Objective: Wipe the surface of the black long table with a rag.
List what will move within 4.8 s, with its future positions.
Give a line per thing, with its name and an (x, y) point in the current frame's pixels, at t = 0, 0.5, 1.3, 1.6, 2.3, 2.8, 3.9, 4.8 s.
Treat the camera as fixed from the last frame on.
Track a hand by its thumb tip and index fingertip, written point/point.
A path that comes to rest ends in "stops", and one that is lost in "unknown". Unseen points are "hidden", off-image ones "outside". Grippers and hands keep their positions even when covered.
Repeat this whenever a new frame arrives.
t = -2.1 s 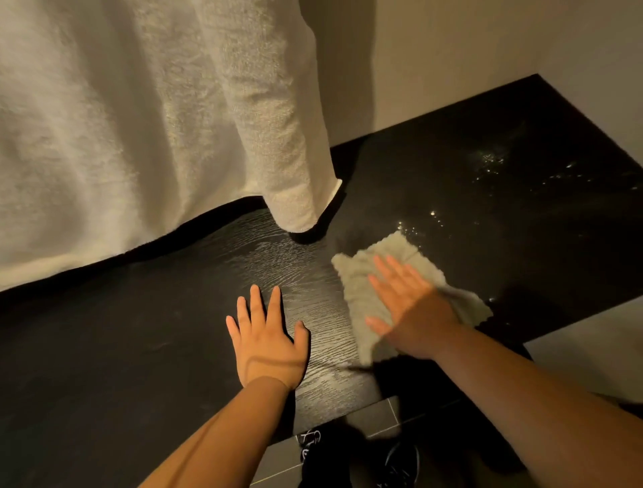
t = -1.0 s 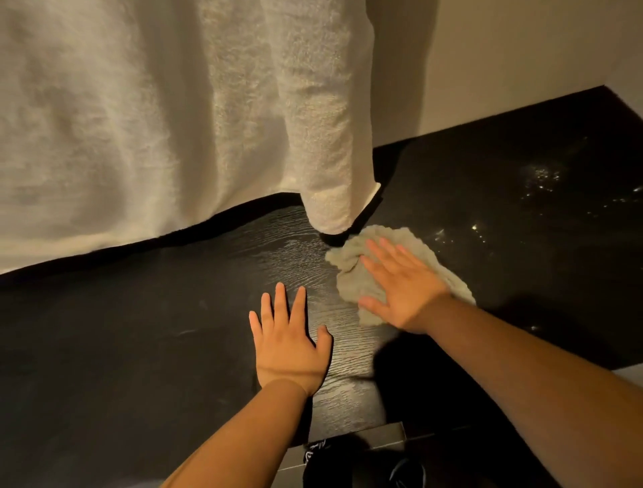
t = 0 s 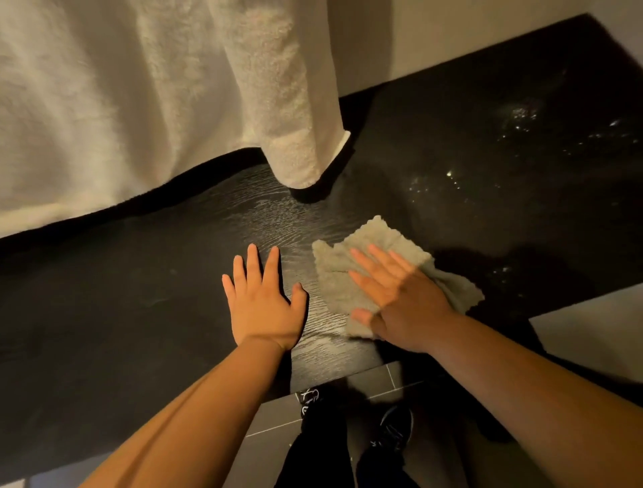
gray-green cleaning rag: (385, 279) (423, 308) (498, 294) (522, 277) (538, 257) (503, 241) (461, 238) (444, 198)
left hand: (296, 282)/(272, 248) (295, 281)/(271, 248) (401, 267)/(385, 228) (401, 267)/(385, 227) (399, 266)/(385, 225) (400, 265)/(386, 224) (402, 263)/(373, 222) (403, 263)/(374, 220)
right hand: (354, 310)/(355, 273) (400, 340)/(402, 296) (453, 305)/(465, 263) (487, 282)/(492, 242) (497, 252)/(515, 220) (463, 235)/(475, 204) (424, 241)/(422, 211) (407, 203)/(418, 169)

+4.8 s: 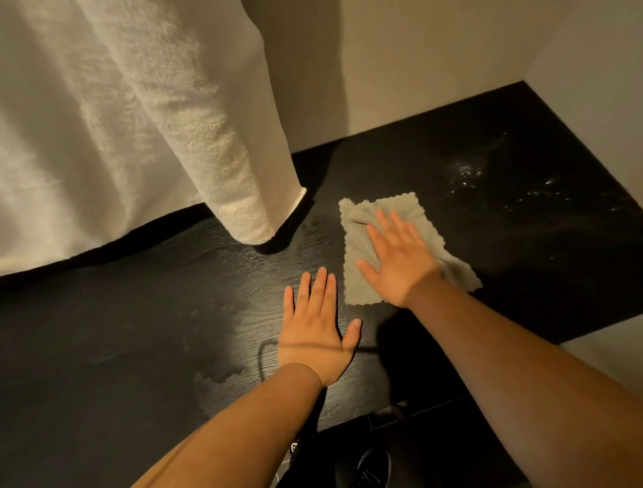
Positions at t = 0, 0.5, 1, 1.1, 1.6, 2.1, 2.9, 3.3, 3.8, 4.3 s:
gray-green cleaning rag: (397, 252) (385, 262) (403, 290) (390, 274) (378, 251) (359, 237) (350, 201) (358, 176) (367, 166) (376, 185)
left hand: (357, 317)/(330, 273) (355, 317)/(329, 274) (341, 304)/(330, 280) (328, 280)/(316, 256) (311, 245)/(289, 219) (313, 243)/(294, 218) (312, 245)/(290, 229) (312, 245)/(288, 222) (311, 244)/(289, 218) (310, 244)/(288, 216)
right hand: (361, 257)/(373, 222) (358, 270)/(356, 244) (371, 297)/(373, 277) (362, 273)/(362, 252) (360, 263)/(348, 245) (340, 246)/(328, 231) (314, 212)/(309, 195) (328, 175)/(329, 156) (335, 169)/(341, 144) (341, 191)/(348, 164)

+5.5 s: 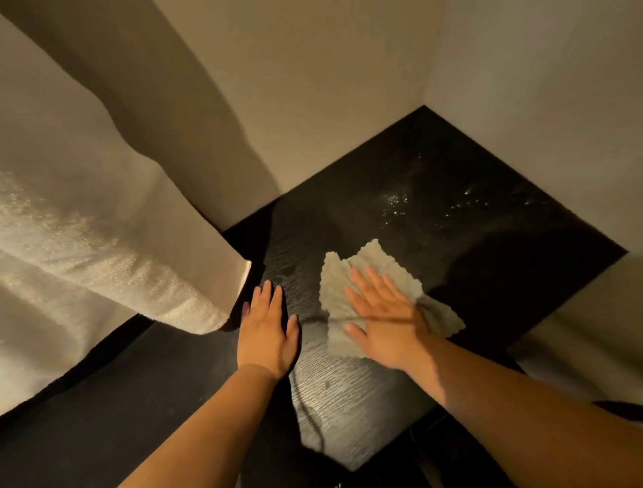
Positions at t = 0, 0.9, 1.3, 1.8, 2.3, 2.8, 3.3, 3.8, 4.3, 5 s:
gray-green cleaning rag: (380, 301) (485, 290) (427, 330) (414, 319) (410, 309) (408, 290) (398, 283) (397, 275) (384, 270) (373, 251)
left hand: (293, 313)/(276, 285) (357, 307)/(332, 273) (356, 306)/(331, 275) (358, 305)/(333, 272) (360, 302)/(333, 272) (358, 302)/(333, 271) (356, 304)/(330, 271) (353, 300)/(324, 269) (353, 300)/(324, 267) (352, 300)/(320, 274)
right hand: (348, 323)/(349, 286) (450, 297)/(471, 260) (398, 348)/(401, 307) (383, 348)/(376, 308) (388, 336)/(376, 310) (383, 307)/(367, 289) (376, 303)/(364, 281) (366, 302)/(364, 270) (361, 289)/(353, 269) (352, 268)/(338, 245)

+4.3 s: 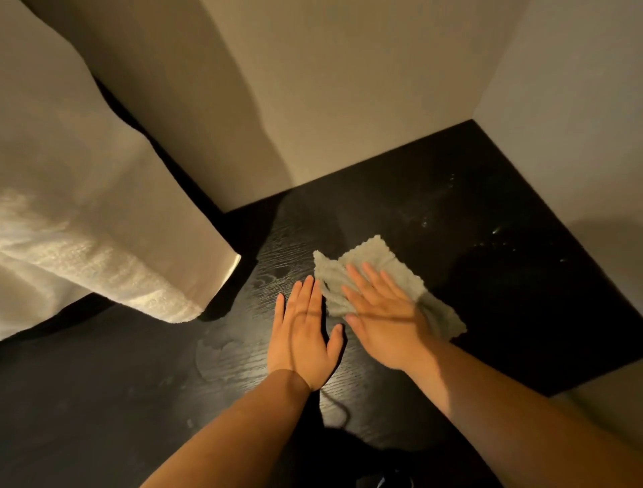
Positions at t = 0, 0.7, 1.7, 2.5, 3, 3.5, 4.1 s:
gray-green cleaning rag: (380, 295) (373, 272) (365, 244) (365, 216) (331, 212) (338, 205) (353, 222)
left hand: (339, 320)/(316, 277) (337, 320)/(311, 282) (300, 248)/(278, 218) stops
right hand: (350, 311)/(347, 285) (346, 286)/(338, 256) (341, 259)/(337, 229) (329, 227)/(334, 200) (303, 224)/(303, 199) (306, 213)/(309, 190) (323, 239)/(321, 214)

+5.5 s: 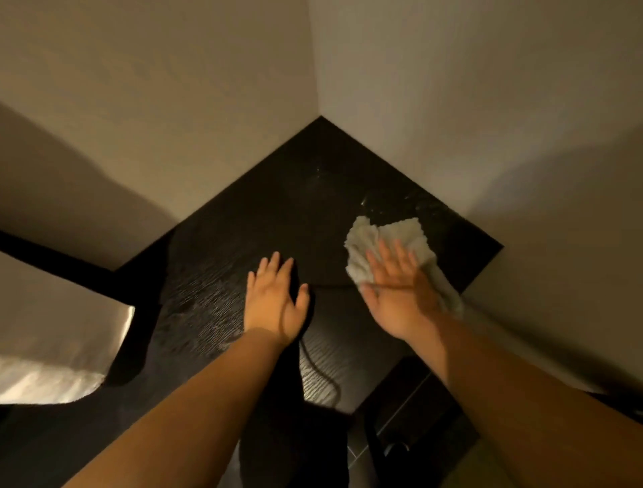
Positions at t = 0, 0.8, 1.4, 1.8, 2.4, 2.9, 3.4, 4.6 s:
gray-green cleaning rag: (398, 269) (438, 249) (447, 231) (448, 234) (421, 221) (389, 217) (389, 216) (368, 188)
left hand: (304, 283)/(289, 258) (344, 280)/(332, 248) (346, 277)/(332, 249) (346, 277)/(332, 248) (346, 278)/(327, 245) (345, 280)/(328, 246) (344, 281)/(328, 248) (273, 226)/(252, 202)
right hand: (363, 284)/(369, 253) (417, 272)/(419, 239) (415, 239)/(428, 209) (419, 247)/(432, 214) (393, 225)/(404, 193) (360, 223)/(376, 189) (360, 224)/(374, 191) (339, 194)/(358, 166)

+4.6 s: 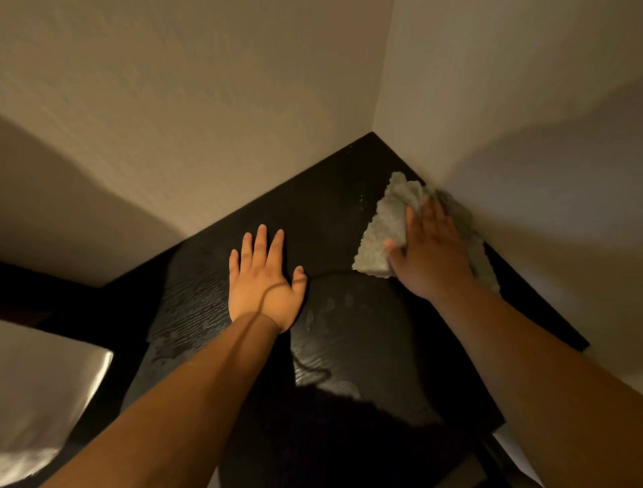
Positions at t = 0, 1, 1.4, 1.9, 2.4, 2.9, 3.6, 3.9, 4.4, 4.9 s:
gray-green cleaning rag: (422, 235) (399, 215) (395, 215) (387, 202) (386, 186) (378, 179) (367, 171) (373, 171) (359, 189) (402, 235)
left hand: (298, 264)/(276, 229) (299, 263)/(278, 227) (300, 263)/(280, 226) (300, 263)/(279, 225) (297, 253)/(271, 218) (307, 254)/(276, 214) (308, 247)/(280, 208) (309, 246)/(281, 208) (303, 246)/(280, 208) (302, 244)/(281, 208)
right hand: (386, 238)/(411, 204) (362, 221)/(384, 188) (360, 221)/(379, 183) (354, 208)/(374, 171) (358, 189)/(377, 159) (355, 186)/(371, 153) (336, 176)/(356, 145) (344, 172)/(365, 142) (331, 194)/(333, 165) (369, 240)/(384, 203)

